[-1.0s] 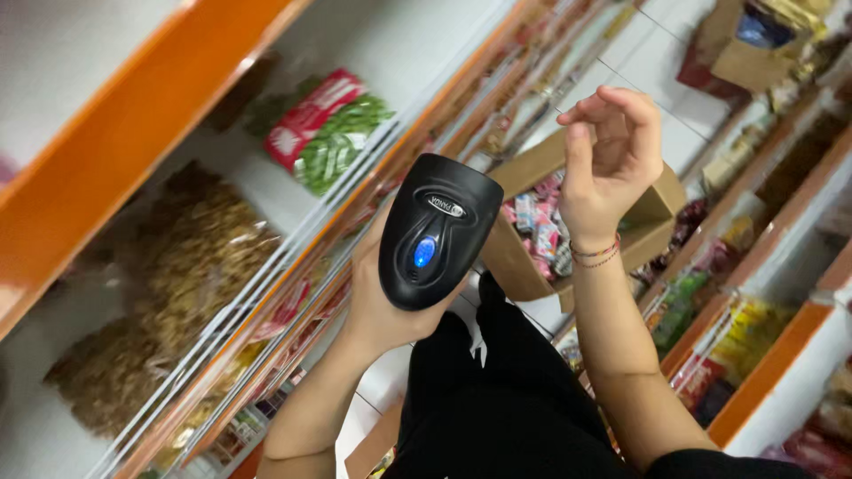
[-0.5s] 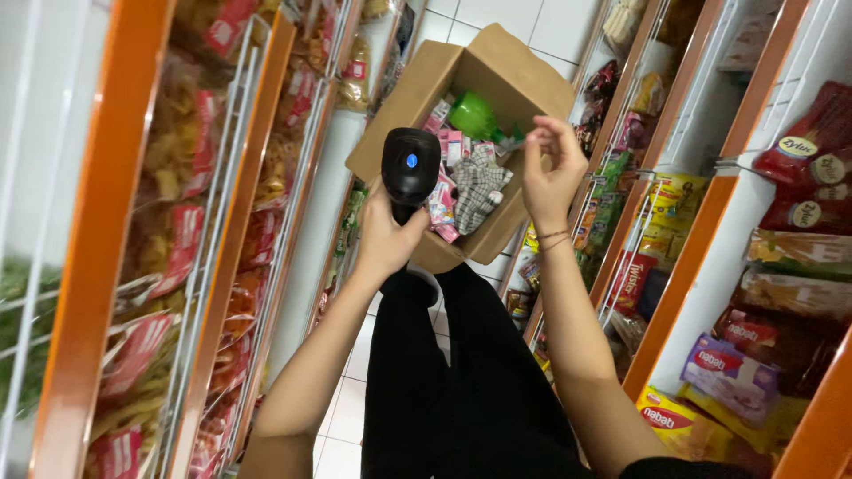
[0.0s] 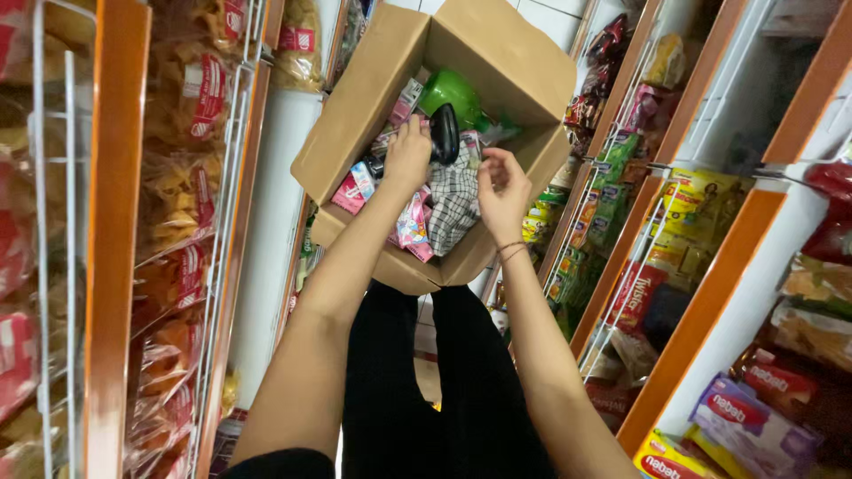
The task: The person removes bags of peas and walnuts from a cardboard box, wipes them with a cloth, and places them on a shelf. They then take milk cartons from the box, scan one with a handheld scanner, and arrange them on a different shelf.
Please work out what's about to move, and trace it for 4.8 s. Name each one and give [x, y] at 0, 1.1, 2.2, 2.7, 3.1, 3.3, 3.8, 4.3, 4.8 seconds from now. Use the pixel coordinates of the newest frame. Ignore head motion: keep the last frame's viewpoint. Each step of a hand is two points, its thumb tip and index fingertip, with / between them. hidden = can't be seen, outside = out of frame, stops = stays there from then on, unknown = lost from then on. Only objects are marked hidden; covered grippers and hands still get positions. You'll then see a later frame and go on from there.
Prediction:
pink and white Ultra Mimi Kids milk carton: hidden [413, 206] outside hidden hidden hidden hidden hidden hidden
left hand: [423, 155]/[421, 128] [424, 204]/[398, 177] outside unknown
right hand: [483, 167]/[484, 155] [447, 180]/[446, 167] outside unknown

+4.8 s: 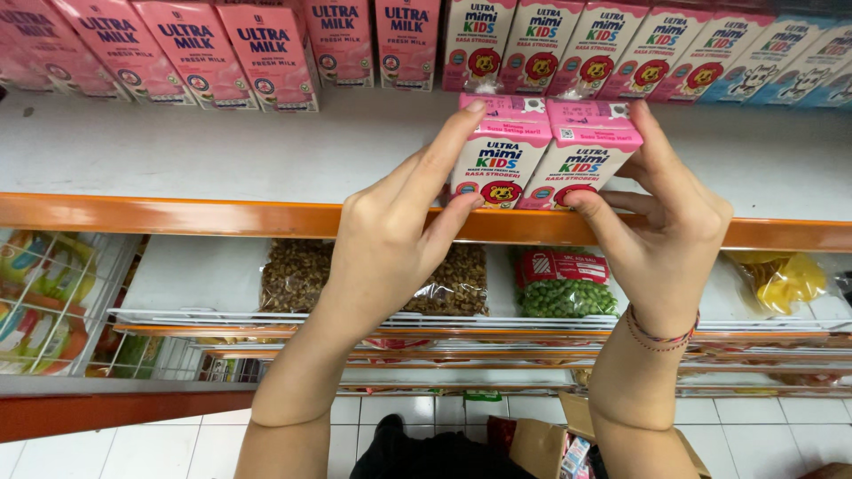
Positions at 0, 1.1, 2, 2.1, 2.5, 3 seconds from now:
pink and white Ultra Mimi Kids milk carton: [579, 154] [585, 156] [543, 160] [543, 160] hidden hidden
left hand: [478, 193]/[471, 108] [480, 192]/[460, 114] [550, 295]/[556, 268] [596, 336]/[607, 307] outside/[701, 468] outside
right hand: [568, 184]/[636, 104] [573, 181]/[622, 133] [616, 270]/[672, 246] [643, 314]/[698, 299] outside outside

